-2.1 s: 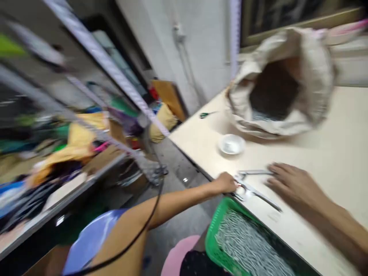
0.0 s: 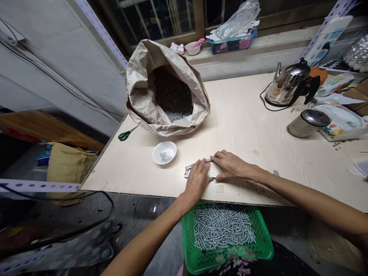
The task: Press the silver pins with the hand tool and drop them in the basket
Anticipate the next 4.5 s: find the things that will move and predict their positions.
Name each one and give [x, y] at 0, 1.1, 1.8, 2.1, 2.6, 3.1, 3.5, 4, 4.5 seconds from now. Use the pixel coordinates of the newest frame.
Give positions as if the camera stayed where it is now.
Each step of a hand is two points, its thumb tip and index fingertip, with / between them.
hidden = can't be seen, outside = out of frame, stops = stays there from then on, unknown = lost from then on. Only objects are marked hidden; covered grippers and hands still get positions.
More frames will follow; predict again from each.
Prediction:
silver hand press pliers: [206, 172] [195, 175] [196, 169] [196, 169] [199, 167] [198, 168] [200, 168] [201, 178] [202, 180]
small silver pin: hidden hidden hidden hidden hidden [190, 176] [192, 176] [193, 187] [193, 191]
left hand: [212, 177]/[213, 168] [187, 184]/[190, 184] [168, 159]/[169, 162] [161, 154]/[164, 156] [163, 150]/[166, 151] [190, 174]/[189, 174] [193, 174]/[192, 175] [196, 186]/[194, 191] [195, 190]/[193, 195]
right hand: [215, 174]/[213, 165] [209, 171]/[211, 173] [211, 169]/[211, 172] [211, 169]/[212, 172] [211, 163]/[213, 168] [212, 167]/[214, 171] [213, 167]/[215, 172] [213, 177]/[214, 174] [217, 185]/[206, 161]

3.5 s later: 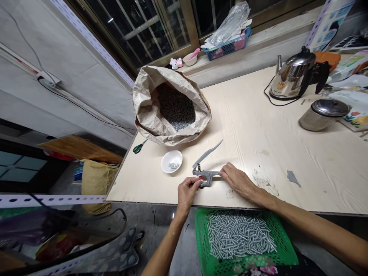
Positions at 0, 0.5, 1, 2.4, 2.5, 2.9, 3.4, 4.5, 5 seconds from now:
silver hand press pliers: [207, 173] [210, 183] [211, 186] [217, 183] [219, 183] [220, 179] [210, 184] [212, 178] [212, 177]
small silver pin: [201, 182] [203, 193] [203, 197] hidden hidden hidden [202, 190] hidden hidden
left hand: [201, 180]/[201, 181] [205, 192]/[204, 197] [205, 196]/[203, 201] [218, 190]/[217, 175] [221, 189]/[221, 171] [222, 182]/[219, 181] [200, 186]/[197, 192] [175, 165]/[178, 167] [188, 169]/[189, 168]
right hand: [220, 172]/[224, 176] [222, 181]/[222, 178] [226, 190]/[213, 166] [226, 189]/[216, 169] [228, 189]/[220, 169] [225, 178]/[227, 179] [225, 183]/[222, 180] [228, 173]/[224, 174] [226, 173]/[225, 175]

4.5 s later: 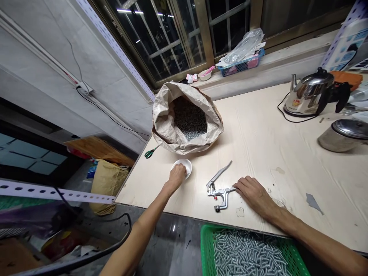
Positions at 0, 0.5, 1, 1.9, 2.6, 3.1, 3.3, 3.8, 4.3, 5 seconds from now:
silver hand press pliers: [221, 191] [222, 191] [223, 193] [219, 198] [220, 199] [219, 199] [223, 199] stops
small silver pin: hidden [198, 178] [214, 202] [215, 210] stops
left hand: [184, 174]/[187, 175] [198, 179]/[199, 178] [216, 200]/[211, 198] [219, 208]/[207, 190] [221, 211]/[211, 215] [217, 210]/[211, 216] [216, 211]/[215, 215] [215, 212]/[213, 217] [215, 211]/[213, 217] [214, 207]/[212, 208]
right hand: [239, 187]/[234, 189] [236, 187]/[236, 189] [240, 190]/[240, 193] [224, 209]/[217, 208] [227, 210]/[218, 207] [227, 205]/[222, 202] [235, 199]/[231, 200] [233, 204]/[227, 187] [236, 205]/[228, 175] [241, 206]/[236, 186]

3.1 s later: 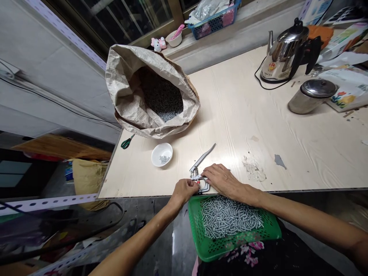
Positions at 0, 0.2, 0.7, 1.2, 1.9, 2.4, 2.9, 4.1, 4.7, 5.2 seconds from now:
silver hand press pliers: [201, 176] [204, 175] [204, 175] [204, 175] [206, 174] [214, 170] [214, 168] [203, 169] stops
left hand: [199, 186]/[194, 192] [198, 187]/[198, 190] [197, 187]/[196, 192] [198, 186]/[196, 192] [196, 184]/[195, 185] [217, 176]/[214, 160] [216, 171]/[214, 164] [174, 169]/[176, 170] [163, 154]/[165, 155] [173, 161]/[173, 163]
right hand: [207, 179]/[203, 178] [215, 173]/[212, 174] [214, 178]/[207, 164] [216, 177]/[207, 153] [221, 178]/[215, 161] [223, 176]/[219, 162] [221, 169]/[219, 162] [219, 167]/[217, 167] [219, 167]/[217, 168] [214, 168]/[211, 167]

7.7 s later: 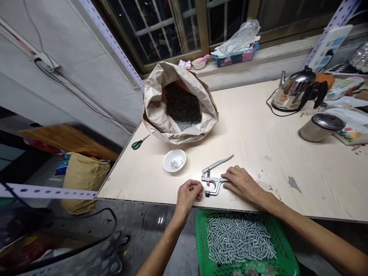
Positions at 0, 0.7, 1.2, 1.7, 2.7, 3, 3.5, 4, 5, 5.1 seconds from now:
silver hand press pliers: [216, 179] [217, 178] [217, 182] [218, 183] [220, 186] [221, 186] [223, 187] [221, 186] [230, 187] [233, 190]
small silver pin: [202, 186] [208, 187] [208, 190] [208, 192] [210, 197] [211, 197] [212, 197] [211, 197] hidden hidden
left hand: [205, 184]/[201, 186] [211, 185]/[207, 189] [214, 191]/[205, 193] [212, 194]/[204, 195] [214, 196]/[206, 200] [215, 197]/[207, 200] [216, 197]/[207, 201] [216, 197]/[207, 200] [227, 194]/[227, 180] [231, 196]/[235, 177]
right hand: [224, 182]/[222, 178] [229, 178]/[227, 182] [225, 180]/[227, 183] [225, 181]/[228, 185] [228, 187]/[221, 162] [234, 193]/[223, 166] [233, 190]/[226, 171] [231, 165]/[229, 169] [236, 195]/[229, 172] [237, 197]/[231, 173]

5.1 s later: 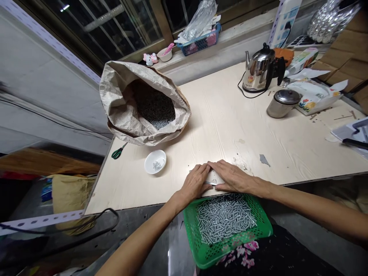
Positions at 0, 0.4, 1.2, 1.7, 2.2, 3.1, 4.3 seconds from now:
silver hand press pliers: [209, 180] [210, 174] [196, 179] [197, 176] [197, 173] [194, 173] [196, 179]
small silver pin: hidden hidden hidden hidden hidden [175, 168] [190, 190]
left hand: [211, 185]/[212, 167] [211, 181]/[209, 174] [178, 179]/[180, 181] [182, 185]/[184, 189] [188, 195]/[191, 195] [173, 166]/[175, 169] [192, 188]/[190, 196]
right hand: [216, 185]/[207, 164] [219, 177]/[214, 171] [208, 175]/[204, 172] [207, 171]/[207, 173] [207, 169]/[206, 171] [207, 169]/[205, 171] [207, 182]/[198, 162]

